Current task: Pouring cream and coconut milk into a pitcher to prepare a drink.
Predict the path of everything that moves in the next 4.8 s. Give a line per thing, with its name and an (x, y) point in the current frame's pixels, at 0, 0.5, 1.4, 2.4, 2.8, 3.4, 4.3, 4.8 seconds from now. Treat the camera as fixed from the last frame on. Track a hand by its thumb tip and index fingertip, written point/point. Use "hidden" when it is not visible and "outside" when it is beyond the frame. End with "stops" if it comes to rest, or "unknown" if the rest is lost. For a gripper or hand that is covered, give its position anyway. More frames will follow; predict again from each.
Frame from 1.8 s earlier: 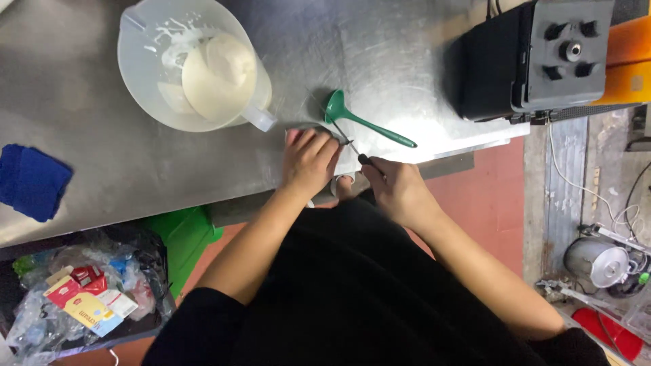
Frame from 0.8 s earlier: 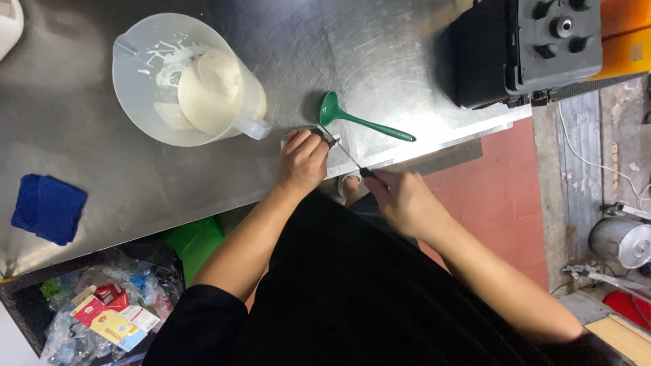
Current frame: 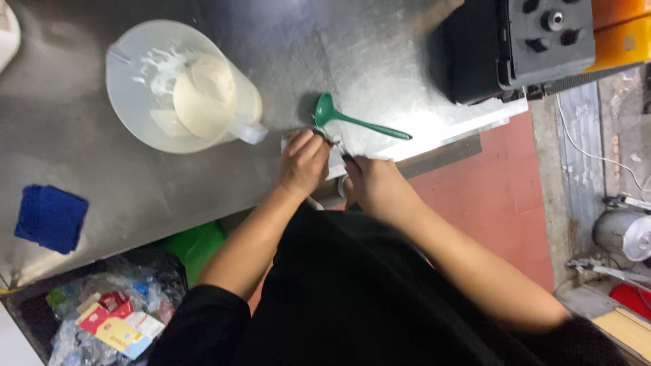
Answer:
black-handled kitchen knife: (339, 148) (344, 155) (366, 81) stops
coconut milk carton: (313, 147) (310, 144) (306, 138) (309, 141) (304, 146) (267, 134) (164, 46) (201, 69)
left hand: (325, 149)/(325, 149) (321, 146)/(321, 150) (322, 144)/(319, 147) (319, 142)/(316, 147) (300, 162)/(290, 143) (229, 142)/(229, 136) (119, 22)/(151, 42) (164, 38)/(181, 39)
right hand: (348, 180)/(353, 178) (351, 173)/(355, 172) (348, 121)/(348, 112) (332, 132)/(334, 136) (335, 132)/(333, 132) (322, 174)/(334, 119) (152, 93)/(161, 14) (163, 100)/(176, 34)

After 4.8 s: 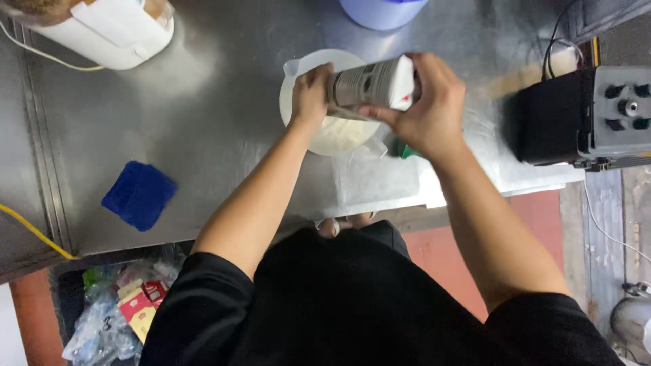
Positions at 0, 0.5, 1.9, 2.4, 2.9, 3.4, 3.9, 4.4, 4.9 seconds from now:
coconut milk carton: (366, 88) (357, 86) (363, 94) (362, 87) (348, 90) (349, 94) (352, 95) (359, 74) (360, 77)
left hand: (328, 60)/(330, 63) (329, 66)/(332, 68) (333, 65)/(339, 72) (351, 131)/(359, 66) (339, 104)/(335, 79) (342, 110)/(335, 87) (339, 110)/(337, 84) (342, 105)/(343, 73) (343, 107)/(342, 79)
right hand: (360, 106)/(402, 59) (348, 98)/(389, 60) (353, 97)/(391, 55) (356, 102)/(382, 52) (338, 102)/(361, 50) (341, 102)/(360, 60) (354, 101)/(362, 65) (350, 84)/(374, 35) (355, 87)/(372, 40)

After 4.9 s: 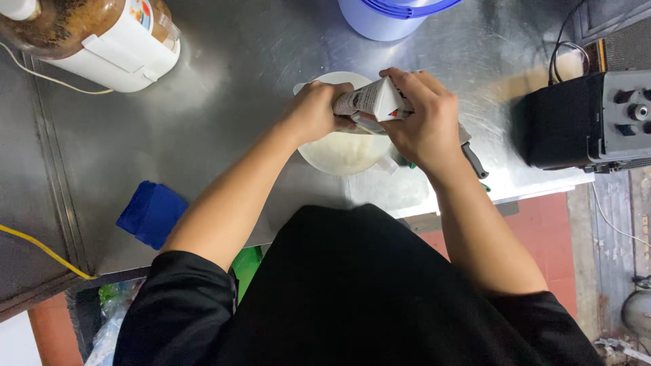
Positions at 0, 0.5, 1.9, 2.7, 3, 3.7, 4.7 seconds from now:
coconut milk carton: (370, 104) (369, 107) (358, 121) stops
left hand: (353, 130)/(352, 103) (354, 129)/(352, 103) (350, 145)/(346, 101) (343, 134)/(333, 121) stops
right hand: (367, 116)/(384, 73) (366, 116)/(382, 72) (386, 123)/(372, 85) (374, 124)/(362, 94) (376, 124)/(364, 94) (367, 122)/(365, 93) (371, 122)/(367, 94)

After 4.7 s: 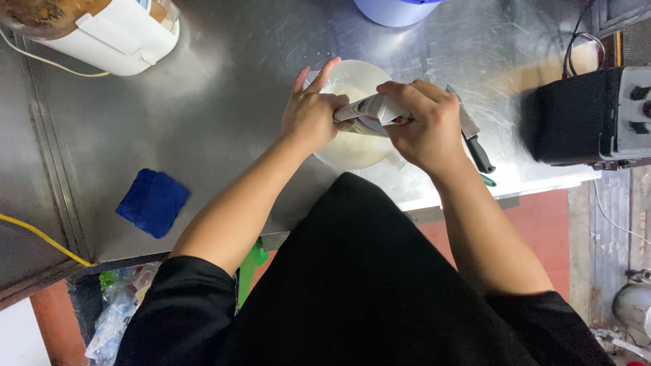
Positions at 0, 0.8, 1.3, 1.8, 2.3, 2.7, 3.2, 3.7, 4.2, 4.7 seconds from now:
coconut milk carton: (368, 113) (367, 118) (366, 118) (365, 116) (357, 115) (347, 114) (346, 111) (342, 109) (339, 109) (380, 121)
left hand: (348, 126)/(346, 112) (338, 115)/(344, 114) (342, 114)/(343, 115) (346, 113)/(346, 116) (342, 113)/(343, 113) (343, 113)/(344, 114) (341, 112)/(337, 119) (343, 111)/(351, 106) (341, 111)/(340, 109) (366, 131)/(371, 112)
right hand: (383, 116)/(381, 87) (385, 118)/(384, 92) (380, 118)/(381, 92) (380, 116)/(377, 92) (371, 116)/(367, 104) (360, 112)/(354, 105) (352, 110)/(349, 103) (346, 109)/(345, 104) (339, 107)/(342, 104) (389, 120)/(394, 103)

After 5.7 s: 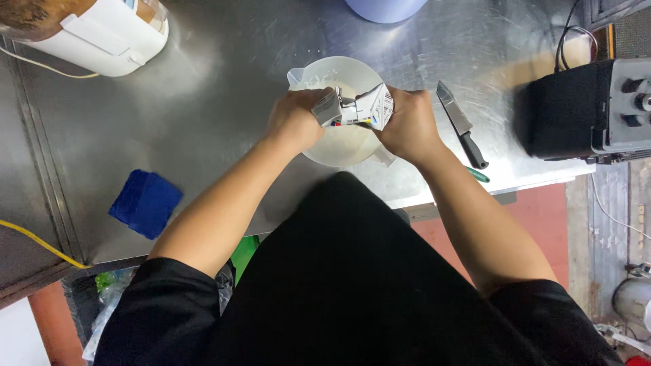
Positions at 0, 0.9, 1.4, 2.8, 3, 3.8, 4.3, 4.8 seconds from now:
coconut milk carton: (354, 109) (353, 120) (357, 111) (366, 116) (366, 117) (365, 119) (368, 110) (359, 116)
left hand: (323, 114)/(330, 101) (323, 120)/(327, 109) (328, 111)/(338, 99) (338, 116)/(353, 105) (329, 116)/(346, 111) (332, 115)/(340, 115) (337, 122)/(352, 103) (341, 130)/(346, 110)
right hand: (355, 117)/(369, 96) (356, 122)/(364, 110) (358, 119)/(367, 106) (381, 127)/(376, 94) (378, 128)/(376, 95) (373, 131)/(371, 99) (378, 122)/(376, 85) (362, 132)/(360, 85)

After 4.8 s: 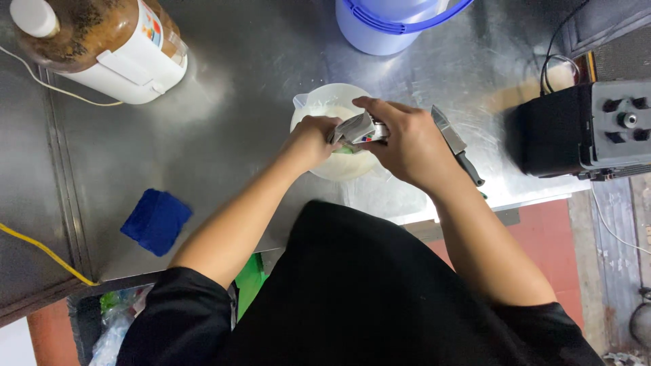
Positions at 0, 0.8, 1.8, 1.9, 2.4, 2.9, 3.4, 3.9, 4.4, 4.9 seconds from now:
coconut milk carton: (357, 132) (365, 127) (358, 128) (358, 130) (359, 131) (357, 110) (366, 115) (364, 129) (382, 123) (424, 140)
left hand: (341, 146)/(346, 128) (344, 141)/(350, 119) (332, 127)/(337, 125) (337, 133)/(343, 120) (325, 132)/(336, 129) (333, 123)/(333, 110) (327, 118)/(338, 111) (326, 126)/(335, 117) (335, 126)/(342, 111) (366, 129)/(383, 110)
right hand: (359, 144)/(356, 102) (376, 139)/(368, 101) (373, 142)/(364, 105) (374, 142)/(363, 106) (381, 145)/(368, 110) (368, 143)/(377, 94) (372, 132)/(368, 119) (361, 134)/(364, 124) (405, 136)/(408, 114) (465, 162)/(476, 145)

